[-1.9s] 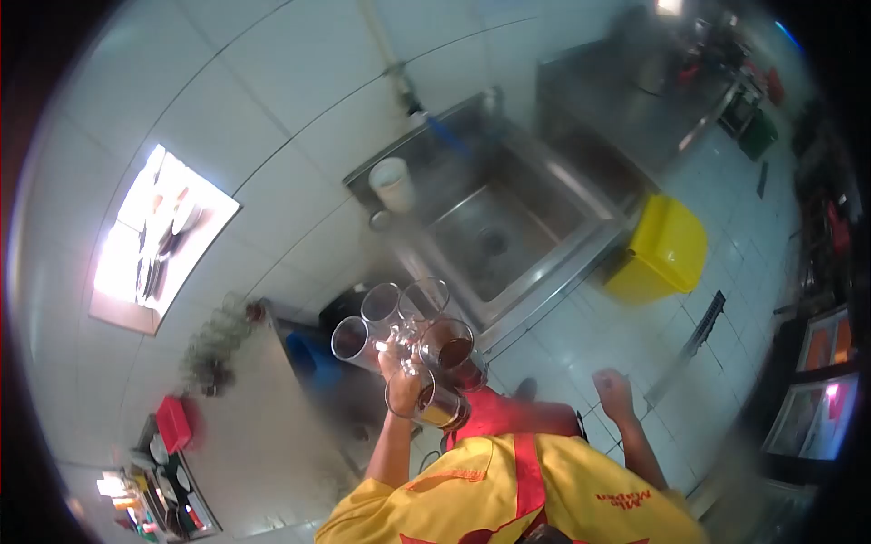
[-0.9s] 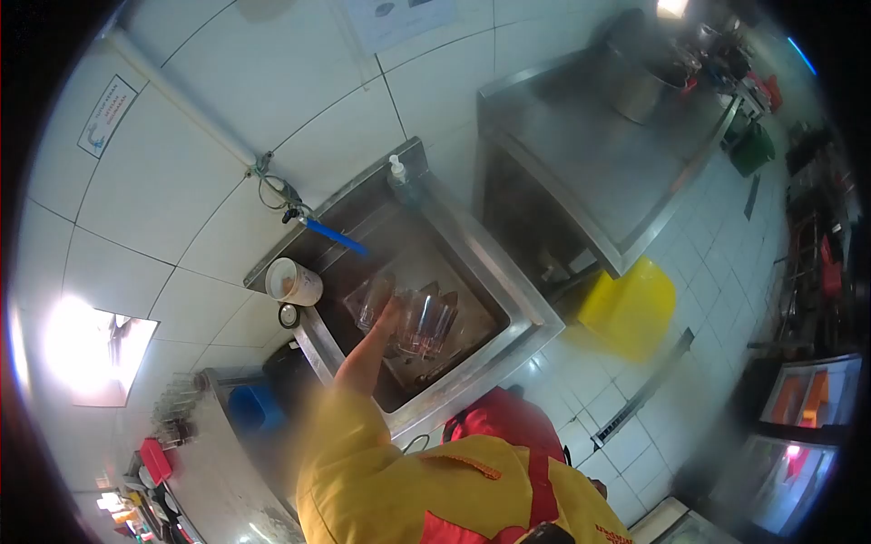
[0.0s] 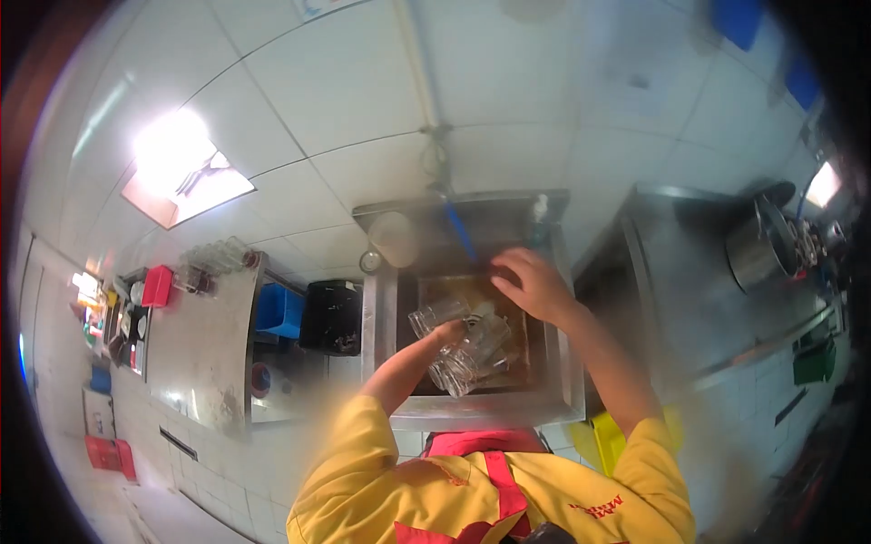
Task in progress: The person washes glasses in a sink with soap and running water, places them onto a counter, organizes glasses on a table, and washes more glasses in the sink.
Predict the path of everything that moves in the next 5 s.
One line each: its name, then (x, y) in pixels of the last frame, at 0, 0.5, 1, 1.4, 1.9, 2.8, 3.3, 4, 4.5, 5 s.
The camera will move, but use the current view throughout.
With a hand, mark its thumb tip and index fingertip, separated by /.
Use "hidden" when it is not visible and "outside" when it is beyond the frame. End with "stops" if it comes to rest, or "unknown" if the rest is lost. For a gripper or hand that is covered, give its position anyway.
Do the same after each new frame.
bunch of clear glass mugs: (463, 345) (477, 322) (488, 309) (477, 314) (459, 305) (474, 320) (459, 324) (461, 342) (461, 348) (445, 335)
small soapy sponge: hidden hidden (388, 236) (388, 236) (388, 236) (388, 236) (377, 230) (359, 219) (428, 285) (453, 273)
black faucet handle: (442, 194) (437, 179) (441, 177) stops
left hand: (458, 342)/(457, 341) (479, 312)/(483, 317) (490, 288)/(504, 296) (486, 307)/(483, 307) (463, 292)/(463, 293) (469, 308)/(468, 313) (461, 321)/(473, 324) (460, 326)/(466, 332) (470, 339)/(465, 337) (451, 340)/(448, 339)
right hand: (502, 280)/(502, 262) (407, 202)/(414, 190) (406, 189)/(418, 193) (498, 223)/(499, 215) (586, 411)/(590, 411) (535, 300)/(536, 291) (383, 238)/(387, 235) (383, 210)/(374, 199) (417, 292)/(431, 299) (448, 264)/(463, 271)

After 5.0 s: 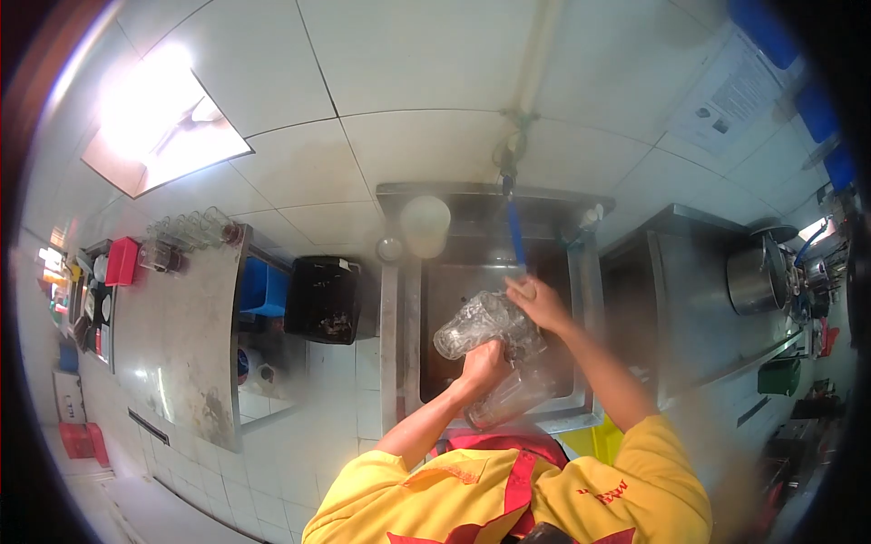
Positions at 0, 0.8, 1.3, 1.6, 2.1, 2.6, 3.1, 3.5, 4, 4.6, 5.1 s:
bunch of clear glass mugs: (497, 351) (480, 353) (484, 356) (484, 355) (478, 345) (474, 339) (473, 334) (505, 353) (509, 360) (483, 354) (476, 356)
small soapy sponge: (519, 287) (517, 330) (507, 336) (522, 333) (526, 325) (505, 341) (529, 326) (524, 302) (424, 219) hidden hidden
left hand: (505, 358)/(499, 355) (494, 357)/(489, 352) (496, 363)/(493, 354) (496, 354)/(486, 349) (494, 344)/(483, 342) (488, 336)/(482, 333) (489, 319)/(477, 322) (507, 362)/(500, 349) (516, 378)/(517, 364) (491, 365)/(473, 361) (488, 366)/(475, 354)
right hand: (519, 279)/(526, 285) (522, 317)/(526, 328) (502, 332)/(520, 352) (520, 332)/(536, 349) (515, 321)/(525, 333) (490, 341)/(508, 349) (513, 338)/(517, 314) (519, 273)/(502, 285) (424, 214)/(424, 219) (504, 299)/(503, 307) (535, 310)/(530, 306)

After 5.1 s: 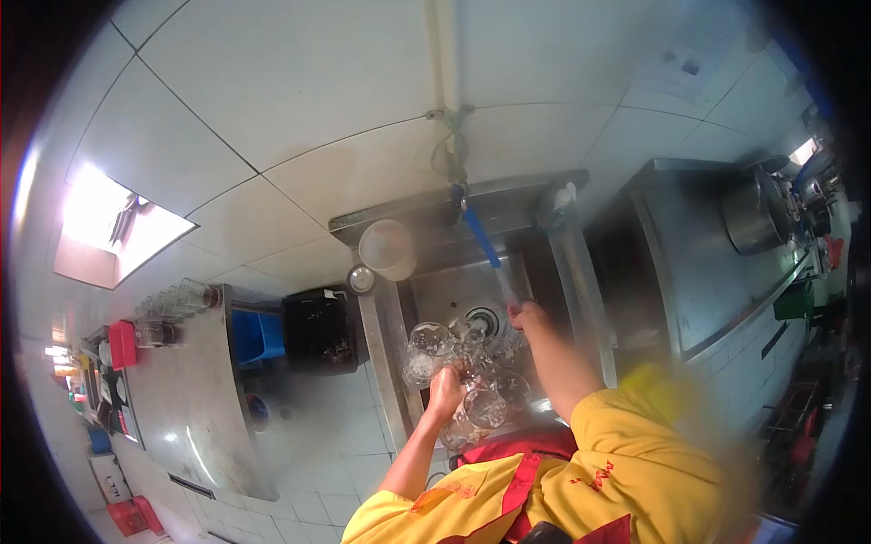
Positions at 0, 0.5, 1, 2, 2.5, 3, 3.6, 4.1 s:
bunch of clear glass mugs: (467, 375) (477, 334) (475, 305) (474, 314) (473, 328) (475, 334) (476, 339) (504, 338)
left hand: (481, 384)/(466, 373) (476, 318)/(473, 315) (479, 292)/(473, 296) (477, 304)/(471, 305) (476, 317)/(473, 320) (480, 325)/(476, 326) (484, 326)/(479, 328) (508, 328)/(506, 327)
right hand: (525, 303)/(520, 300) (564, 314)/(560, 314) (657, 402)/(650, 397) (637, 452)/(632, 455) (630, 456)/(625, 460) (549, 277)/(557, 246) (463, 220)/(471, 190) (632, 354)/(640, 344)

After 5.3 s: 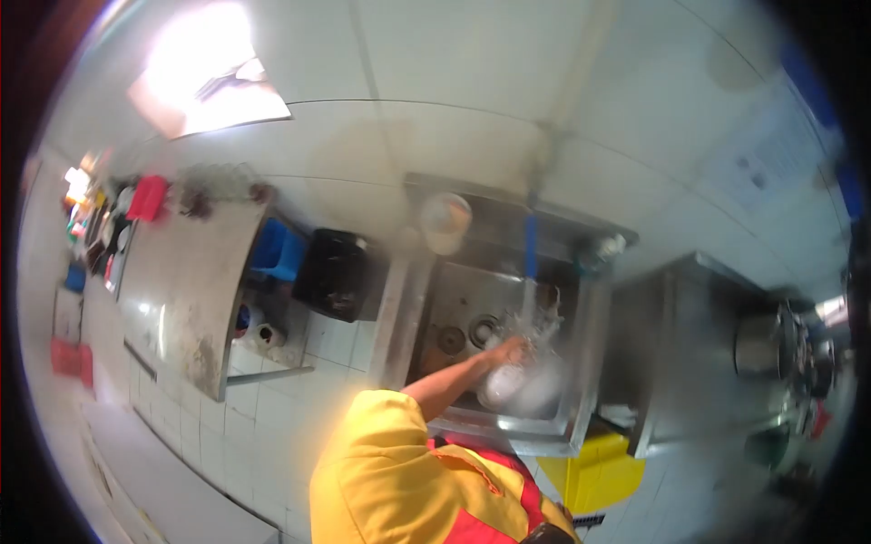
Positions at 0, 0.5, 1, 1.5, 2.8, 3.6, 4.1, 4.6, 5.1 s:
bunch of clear glass mugs: (521, 367) (520, 373) (526, 366) (514, 358) (495, 318) (498, 308) (496, 312) (491, 332) (498, 328)
left hand: (527, 357)/(531, 352) (527, 355)/(536, 358) (532, 348)/(539, 350) (509, 362)/(513, 363) (499, 313)/(497, 312) (507, 301)/(504, 302) (500, 306)/(496, 308) (498, 327)/(498, 325) (509, 320)/(506, 319)

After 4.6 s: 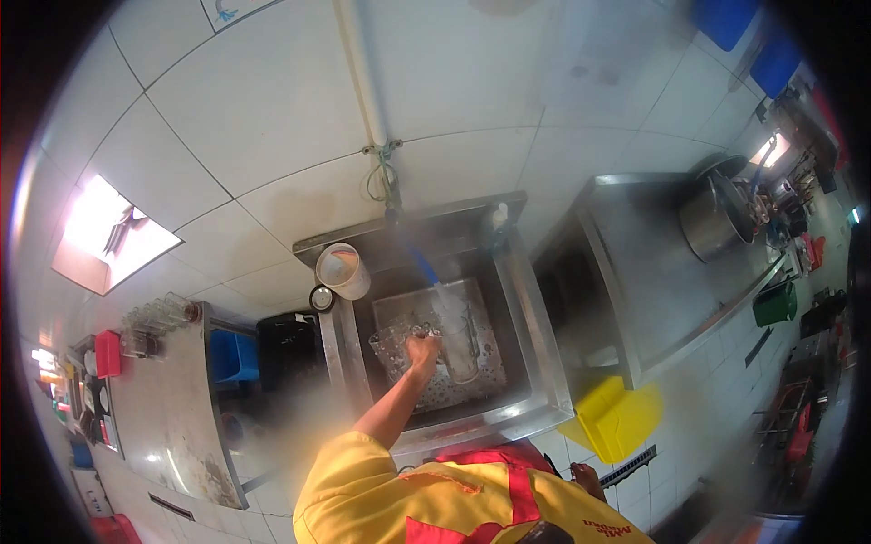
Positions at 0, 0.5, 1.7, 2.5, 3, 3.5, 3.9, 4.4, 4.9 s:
bunch of clear glass mugs: (430, 345) (435, 340) (447, 350) (458, 353) (460, 355) (471, 354) (471, 348) (473, 348) (469, 358)
left hand: (434, 339)/(434, 337) (441, 328)/(440, 328) (452, 340)/(449, 343) (464, 346)/(459, 344) (465, 352)/(463, 345) (472, 351)/(478, 338) (469, 348)/(473, 338) (471, 352)/(479, 343) (455, 358)/(466, 360)

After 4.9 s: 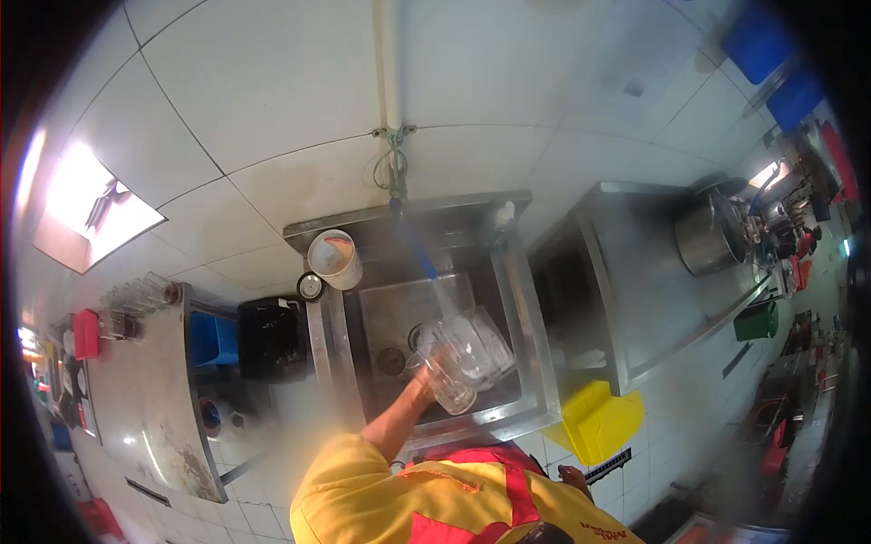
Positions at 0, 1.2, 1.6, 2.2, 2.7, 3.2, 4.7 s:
bunch of clear glass mugs: (463, 358) (458, 365) (460, 364) (432, 329) (456, 363) (467, 355) (671, 274)
left hand: (448, 357)/(459, 359) (465, 360)/(467, 358) (465, 351)/(465, 348) (426, 314)/(421, 312) (438, 350)/(453, 347) (454, 351)/(467, 351) (649, 280)/(653, 278)
right hand: (560, 466)/(559, 472) (557, 468)/(558, 473) (555, 464)/(556, 466) (545, 482)/(553, 473) (565, 456)/(566, 461) (548, 399)/(566, 366) (695, 294)/(709, 285)

